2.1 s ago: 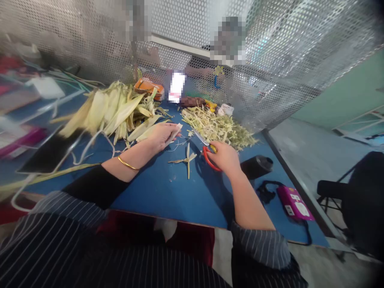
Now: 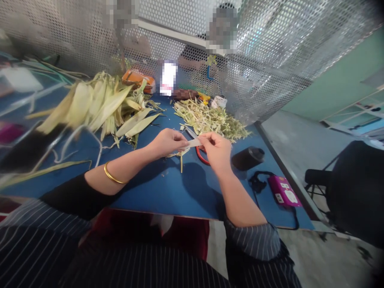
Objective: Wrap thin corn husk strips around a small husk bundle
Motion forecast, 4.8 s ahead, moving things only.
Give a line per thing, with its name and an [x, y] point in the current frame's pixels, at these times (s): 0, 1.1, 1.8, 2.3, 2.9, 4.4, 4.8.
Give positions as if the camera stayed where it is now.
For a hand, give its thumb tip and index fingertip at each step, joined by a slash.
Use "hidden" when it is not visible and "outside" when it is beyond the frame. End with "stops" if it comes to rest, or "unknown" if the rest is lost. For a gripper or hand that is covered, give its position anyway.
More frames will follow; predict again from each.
pale corn husk strip: [192, 144] [184, 131] [194, 144] [195, 144] [201, 145] [194, 137] [182, 125]
left hand: [189, 144]/[188, 149] [190, 136]/[188, 141] [193, 147]/[189, 151] [195, 150]/[192, 154] [197, 158]/[192, 162] [194, 153]/[194, 155] [182, 142]/[183, 144]
right hand: [200, 138]/[199, 140] [193, 140]/[190, 147] [198, 139]/[197, 141] [192, 141]/[195, 146] [211, 132]/[212, 138] [212, 131]/[209, 130] [188, 150]/[181, 146]

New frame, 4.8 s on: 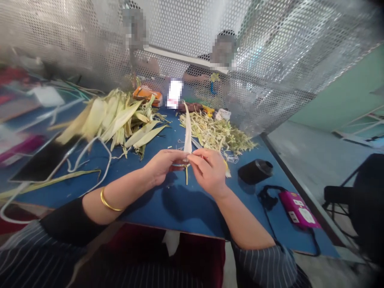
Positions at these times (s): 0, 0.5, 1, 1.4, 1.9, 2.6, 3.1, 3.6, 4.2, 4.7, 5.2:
pale corn husk strip: [188, 138] [191, 141] [192, 141] [191, 140] [191, 146] [187, 140] [187, 151] [195, 152] [198, 152] [191, 154] [188, 155]
left hand: [188, 155]/[189, 156] [190, 157]/[190, 158] [191, 155]/[189, 155] [191, 154]/[191, 155] [193, 158]/[191, 156] [190, 155]/[188, 155] [191, 156]/[189, 157] [192, 157]/[191, 155] [196, 159]/[193, 157] [194, 157]/[189, 156] [191, 157]/[188, 157]
right hand: [194, 162]/[187, 158] [193, 163]/[188, 162] [195, 158]/[194, 160] [195, 157]/[195, 159] [194, 156]/[201, 152] [193, 160]/[190, 158] [194, 159]/[191, 161] [194, 159]/[194, 159] [195, 156]/[199, 152] [194, 157]/[198, 153] [194, 158]/[198, 159]

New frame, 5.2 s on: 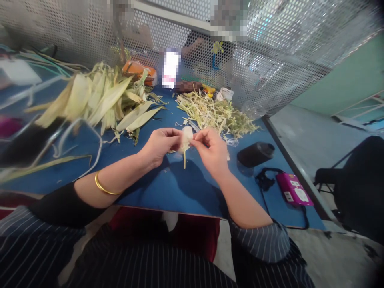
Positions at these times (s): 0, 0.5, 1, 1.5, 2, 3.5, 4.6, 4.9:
pale corn husk strip: [186, 137] [183, 139] [197, 136] [193, 151] [196, 147] [182, 128] [188, 124] [191, 132]
right hand: [192, 140]/[197, 141] [192, 141]/[189, 142] [192, 140]/[190, 141] [194, 139]/[199, 133] [192, 141]/[201, 137] [192, 140]/[189, 141] stops

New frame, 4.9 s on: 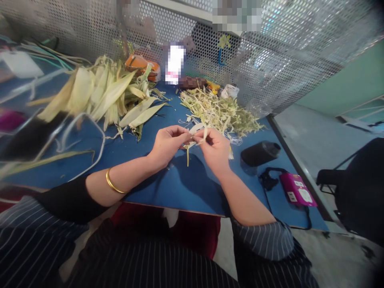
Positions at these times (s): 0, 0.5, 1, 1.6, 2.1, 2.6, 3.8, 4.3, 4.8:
pale corn husk strip: [196, 130] [198, 132] [191, 120] [193, 124] [196, 127] [195, 124] [191, 124] [192, 125] [198, 134]
right hand: [196, 137]/[196, 138] [197, 136]/[203, 135] [197, 137]/[195, 139] [196, 138]/[196, 140] [195, 138]/[197, 139] [198, 136]/[198, 136] [196, 137]/[194, 138] [197, 136]/[197, 138] [197, 137]/[201, 130]

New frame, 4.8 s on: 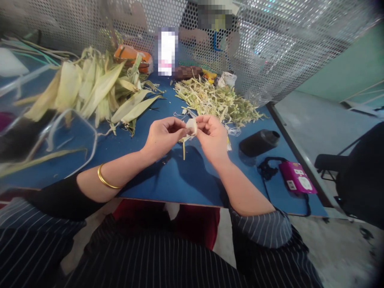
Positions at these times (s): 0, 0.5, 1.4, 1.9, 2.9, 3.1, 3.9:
pale corn husk strip: [191, 126] [184, 119] [186, 125] [182, 120] [184, 118] [184, 120] [185, 122]
right hand: [191, 129]/[195, 121] [192, 128]/[191, 130] [191, 130]/[194, 123] [191, 128]/[191, 130] stops

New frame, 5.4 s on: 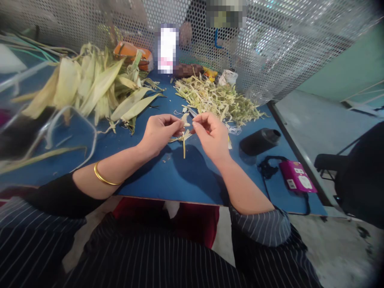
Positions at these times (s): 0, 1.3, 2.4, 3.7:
pale corn husk strip: [185, 120] [190, 128] [191, 127] [184, 118]
red-handled scissors: [196, 117] [196, 117] [196, 117] [205, 129]
left hand: [186, 123]/[184, 127] [189, 130]/[189, 130] [191, 127]/[187, 132] [183, 120]/[181, 122]
right hand: [195, 124]/[194, 123] [192, 127]/[189, 126] [188, 130]/[192, 131] [215, 137]/[216, 127]

